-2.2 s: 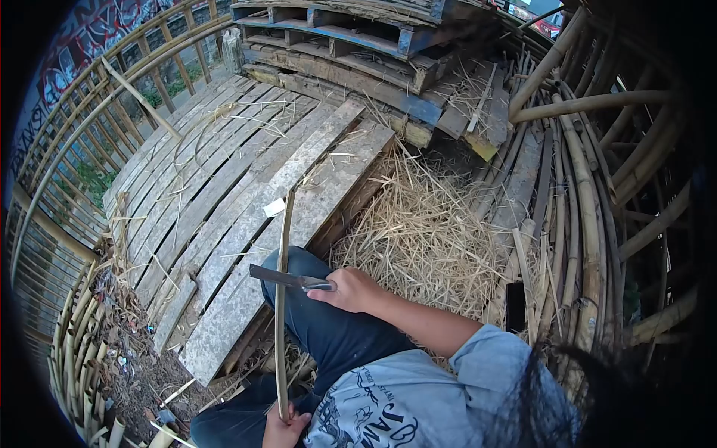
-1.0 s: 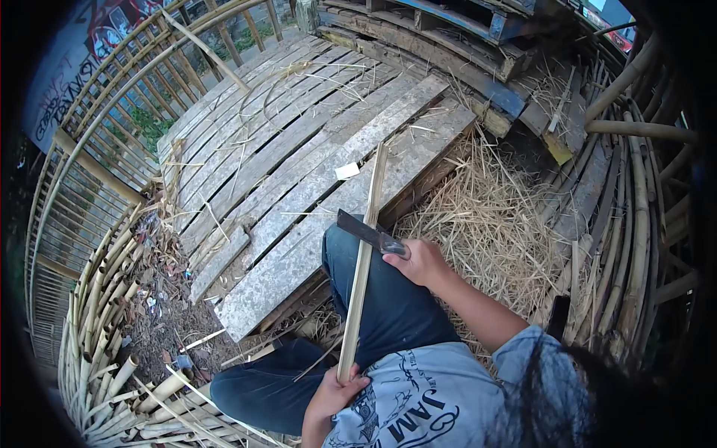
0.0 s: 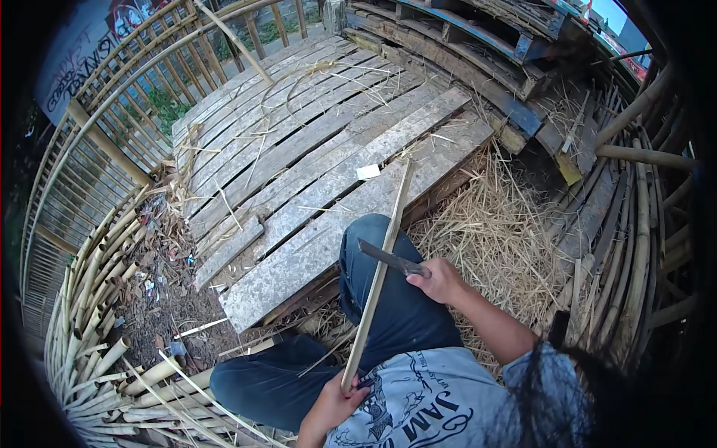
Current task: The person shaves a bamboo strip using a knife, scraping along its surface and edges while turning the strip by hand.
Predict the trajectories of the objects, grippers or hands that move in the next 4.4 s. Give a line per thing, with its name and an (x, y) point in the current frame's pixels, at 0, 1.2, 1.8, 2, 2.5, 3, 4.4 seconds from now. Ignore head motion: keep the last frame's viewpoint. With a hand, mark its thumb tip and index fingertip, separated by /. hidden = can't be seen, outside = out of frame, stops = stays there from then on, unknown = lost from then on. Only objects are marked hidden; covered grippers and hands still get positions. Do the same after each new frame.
long pale bamboo strip: (381, 272) (392, 238) (395, 234) (392, 234) (390, 234) (391, 225) (401, 221)
broad-bladed metal knife: (400, 264) (410, 258) (410, 248) (398, 270) (412, 218) (405, 243) (404, 265)
left hand: (370, 387)/(354, 385) (398, 353)/(379, 347) (401, 354)/(382, 348) (400, 353)/(379, 348) (402, 349)/(384, 343) (407, 341)/(389, 336) (408, 341)/(391, 330)
right hand: (406, 278)/(428, 283) (418, 279)/(436, 264) (423, 262)/(442, 250) (418, 272)/(436, 254) (425, 233)/(445, 223) (420, 259)/(437, 239) (421, 277)/(437, 269)

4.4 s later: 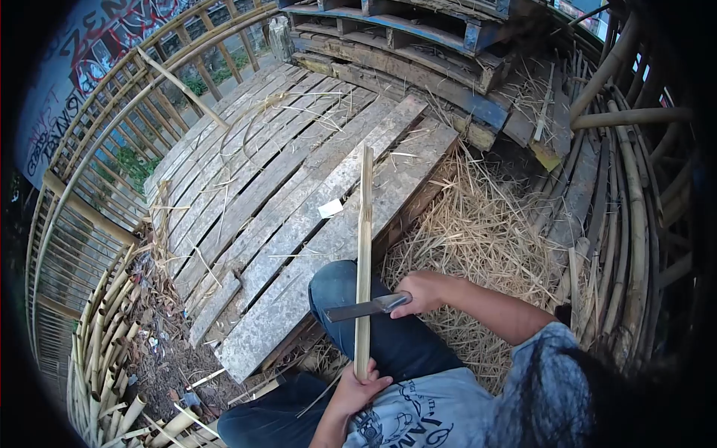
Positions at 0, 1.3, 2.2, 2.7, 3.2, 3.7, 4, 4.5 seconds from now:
long pale bamboo strip: (364, 262) (343, 260) (340, 252) (344, 256) (343, 260) (347, 262) (346, 255) (344, 256)
broad-bladed metal knife: (375, 306) (446, 214) (357, 255) (403, 219) (367, 272) (426, 218) (363, 290) (355, 273)
left hand: (391, 380)/(371, 373) (385, 376)/(363, 371) (387, 366)/(365, 362) (385, 374)/(363, 369) (386, 370)/(363, 365) (381, 375)/(360, 373) stops
right hand: (393, 317)/(413, 302) (445, 232)/(459, 244) (371, 262)/(387, 234) (408, 236)/(427, 234) (378, 286)/(396, 260) (431, 225)/(441, 244) (375, 299)/(399, 282) (366, 265)/(391, 250)

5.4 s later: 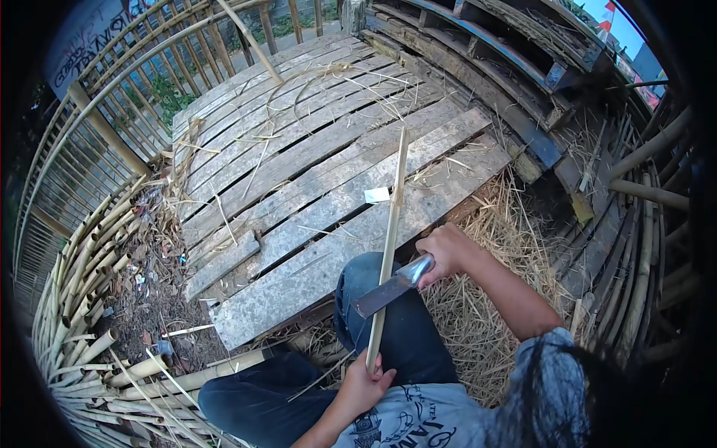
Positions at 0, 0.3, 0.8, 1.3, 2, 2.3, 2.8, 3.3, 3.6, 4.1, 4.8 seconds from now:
long pale bamboo strip: (389, 251) (388, 253) (386, 253) (391, 253) (395, 248) (395, 248) (412, 261) (415, 263) (415, 262) (403, 247) (392, 245)
broad-bladed metal knife: (401, 282) (401, 276) (411, 240) (414, 240) (405, 263) (395, 297) (407, 288) (444, 231) (446, 225) (465, 235) (405, 282)
right hand: (421, 292)/(434, 256) (419, 286)/(431, 250) (422, 253)/(440, 229) (419, 256)/(440, 237) (423, 276)/(436, 243) (416, 292)/(430, 257) (428, 289)/(443, 257) (448, 255)/(468, 240) (452, 242)/(473, 231) (467, 256)/(484, 249) (421, 296)/(441, 274)

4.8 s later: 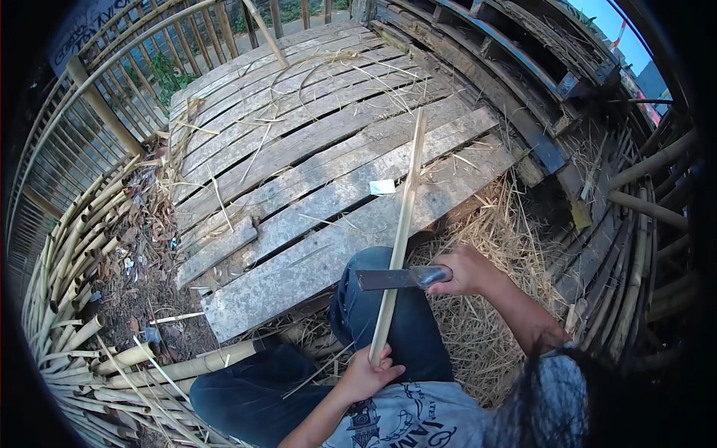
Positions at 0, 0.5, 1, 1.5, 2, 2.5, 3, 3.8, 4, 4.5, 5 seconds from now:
long pale bamboo strip: (401, 240) (401, 245) (401, 241) (399, 236) (401, 238) (402, 243) (399, 239) (389, 238) (388, 247) stops
broad-bladed metal knife: (412, 278) (431, 191) (400, 278) (407, 249) (410, 277) (432, 205) (408, 280) (401, 267) (404, 230) (424, 195) (395, 298)
right hand: (428, 294)/(448, 272) (435, 211)/(455, 212) (415, 289)/(436, 267) (420, 261)/(441, 253) (423, 289)/(443, 262) (433, 224)/(451, 217) (425, 290)/(442, 258) (418, 278)/(440, 251) (421, 253)/(441, 228) (432, 228)/(451, 217) (420, 307)/(434, 274)

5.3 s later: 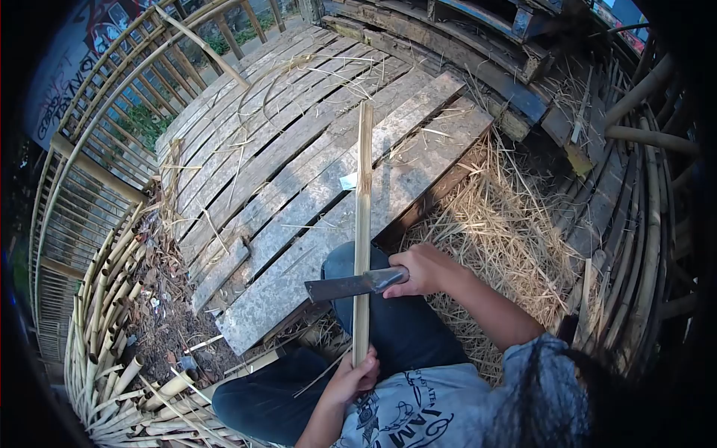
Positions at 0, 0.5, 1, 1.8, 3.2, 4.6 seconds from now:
long pale bamboo strip: (363, 235) (359, 217) (360, 223) (365, 234) (364, 249) (355, 290)
broad-bladed metal knife: (367, 283) (369, 281) (368, 285) (362, 298) (366, 298) (368, 299)
left hand: (377, 355)/(368, 363) (359, 321)/(369, 343) (350, 331)/(352, 346) (345, 338)/(343, 341) (344, 351)/(339, 351) (342, 392)/(339, 394)
right hand: (385, 301)/(408, 277) (386, 299)/(404, 281) (380, 300)/(406, 291) (370, 317)/(403, 302) (370, 319)/(406, 299) (362, 322)/(402, 297)

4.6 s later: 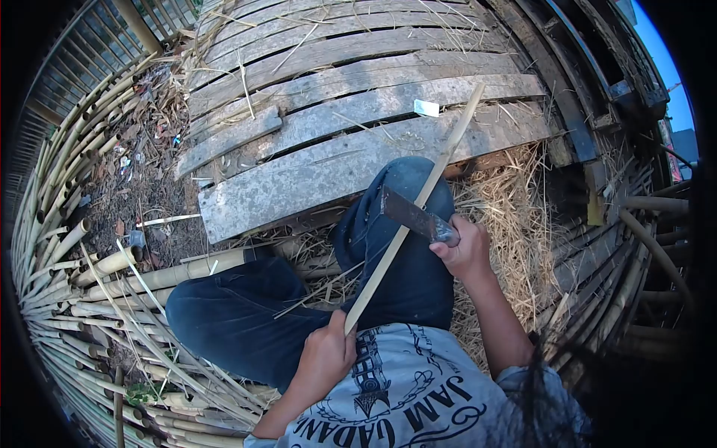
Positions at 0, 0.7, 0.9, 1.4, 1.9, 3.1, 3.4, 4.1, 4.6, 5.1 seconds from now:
long pale bamboo strip: (414, 211) (376, 243) (380, 226) (414, 213) (412, 207) (431, 191) (429, 192) (426, 196) (426, 195) (432, 199)
broad-bladed metal knife: (429, 225) (456, 184) (460, 216) (466, 181) (445, 220) (465, 184) (453, 212) (448, 218) (478, 169) (477, 183)
left hand: (352, 325)/(346, 327) (315, 371)/(306, 371) (326, 348)/(318, 349) (343, 336)/(335, 337) (346, 331)/(340, 334) (372, 307)/(364, 323) (367, 311)/(361, 326) (364, 315)/(355, 332) (368, 311)/(358, 331) (370, 312)/(363, 321)
right hand: (427, 247)/(454, 239) (451, 203)/(458, 219) (457, 238)/(458, 236) (458, 208)/(477, 214) (450, 237)/(475, 218) (467, 203)/(490, 197) (463, 225)/(492, 211) (466, 217)/(490, 201) (477, 195)/(497, 193) (482, 201)/(498, 199)

